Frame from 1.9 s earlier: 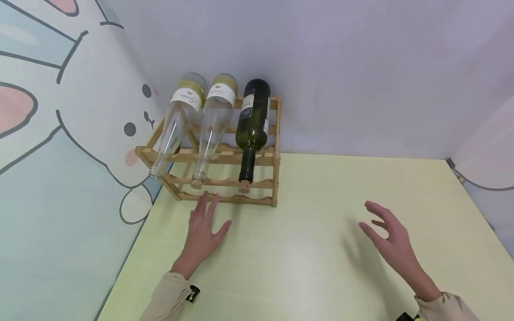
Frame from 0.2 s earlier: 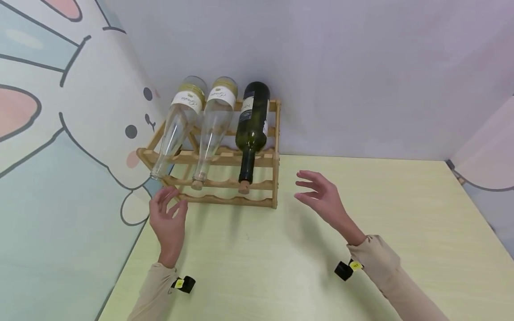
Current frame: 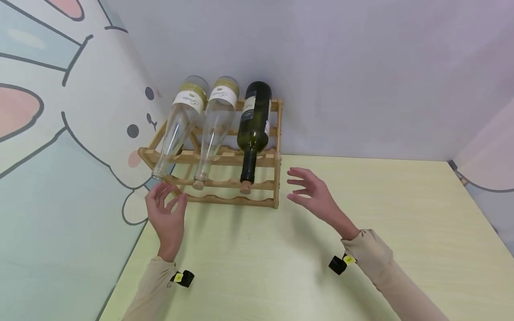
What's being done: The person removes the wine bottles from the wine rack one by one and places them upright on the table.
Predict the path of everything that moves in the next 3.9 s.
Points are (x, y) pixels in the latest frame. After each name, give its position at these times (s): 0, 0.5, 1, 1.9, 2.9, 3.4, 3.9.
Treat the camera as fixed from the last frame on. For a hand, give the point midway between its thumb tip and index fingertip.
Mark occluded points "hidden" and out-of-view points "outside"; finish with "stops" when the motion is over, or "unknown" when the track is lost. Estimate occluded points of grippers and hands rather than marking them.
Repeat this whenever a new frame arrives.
clear glass bottle without cork: (182, 120) (182, 120) (182, 120) (182, 121) (180, 117) (177, 106) (168, 101)
left hand: (170, 190) (158, 177) (160, 166) (164, 162) (162, 145) (156, 123) (143, 104)
right hand: (290, 183) (280, 181) (280, 180) (275, 173) stops

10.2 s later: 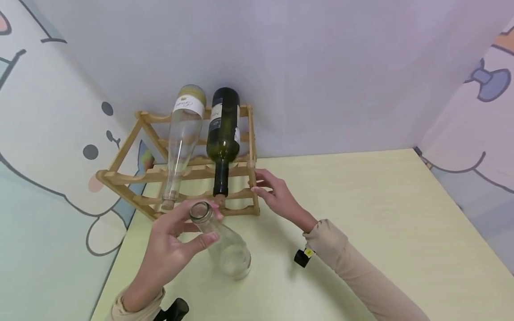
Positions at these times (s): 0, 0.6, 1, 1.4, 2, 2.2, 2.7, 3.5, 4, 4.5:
left hand: (216, 224) (221, 222) (219, 222) (212, 223) (183, 216) (175, 212) (152, 204) (99, 188) (100, 172) (105, 173)
right hand: (249, 182) (250, 180) (250, 181) (250, 181) (255, 187) (257, 190) (253, 203) (231, 233) (217, 237) (211, 237)

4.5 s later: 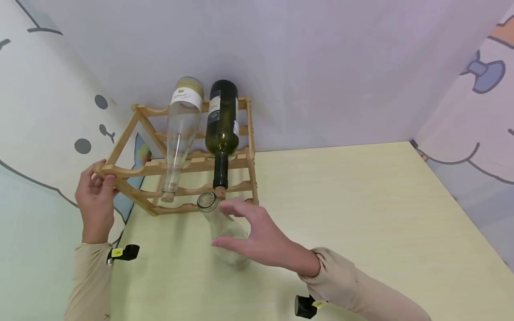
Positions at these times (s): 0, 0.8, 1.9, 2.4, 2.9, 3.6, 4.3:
clear glass bottle without cork: (227, 235) (234, 229) (280, 191) (298, 169) (308, 149) (312, 135) (313, 132)
right hand: (212, 230) (228, 237) (276, 178) (300, 149) (311, 128) (315, 111) (315, 107)

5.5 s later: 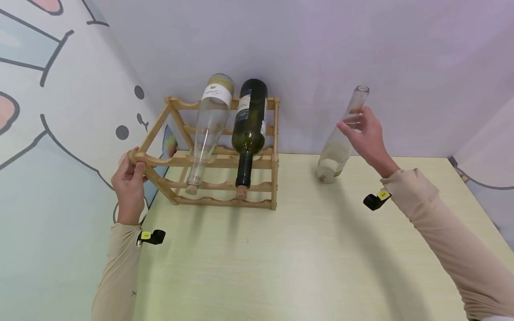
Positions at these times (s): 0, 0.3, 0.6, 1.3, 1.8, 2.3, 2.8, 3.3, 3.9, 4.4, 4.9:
left hand: (135, 154) (135, 155) (136, 155) (131, 156) (124, 156) (140, 152) (161, 157) (182, 163) (197, 171) (205, 168) (200, 156)
right hand: (347, 117) (352, 117) (359, 118) (348, 130) (321, 148) (301, 158) (284, 167) (271, 174) stops

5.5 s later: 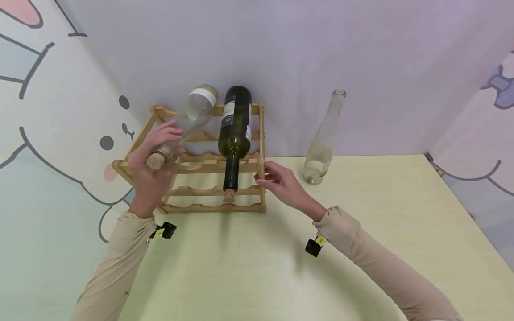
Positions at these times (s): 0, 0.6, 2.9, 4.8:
clear glass bottle with cork: (188, 121) (175, 109) hidden hidden
left hand: (179, 140) (157, 112) unknown

